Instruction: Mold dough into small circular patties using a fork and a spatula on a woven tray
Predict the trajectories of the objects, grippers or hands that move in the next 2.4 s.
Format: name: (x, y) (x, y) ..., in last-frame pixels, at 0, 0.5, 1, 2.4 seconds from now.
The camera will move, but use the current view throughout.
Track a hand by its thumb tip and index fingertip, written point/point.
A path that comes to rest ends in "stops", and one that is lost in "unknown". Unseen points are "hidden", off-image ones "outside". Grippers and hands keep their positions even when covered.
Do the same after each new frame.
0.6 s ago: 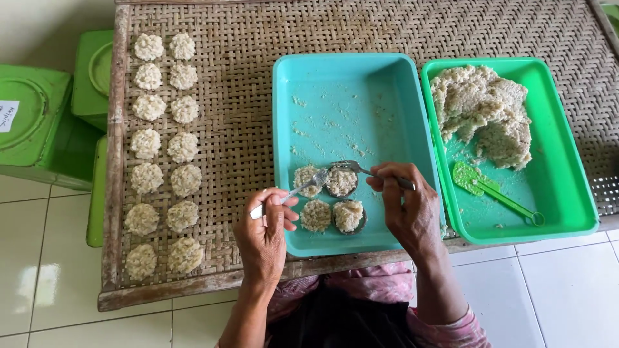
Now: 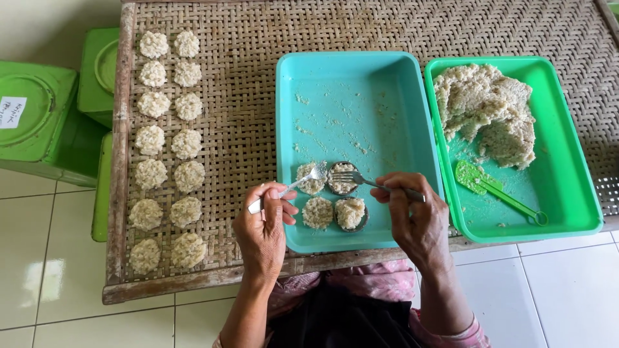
shiny silver fork: (286, 190) (291, 192) (300, 195) (299, 222)
dark metal fork: (378, 186) (381, 186) (390, 191) (410, 212)
left hand: (273, 191)/(285, 189) (274, 194)/(287, 193) (284, 197)/(296, 197) (286, 224)/(295, 223)
right hand: (395, 185)/(384, 189) (396, 186)/(386, 190) (403, 190)/(393, 192) (432, 212)/(420, 205)

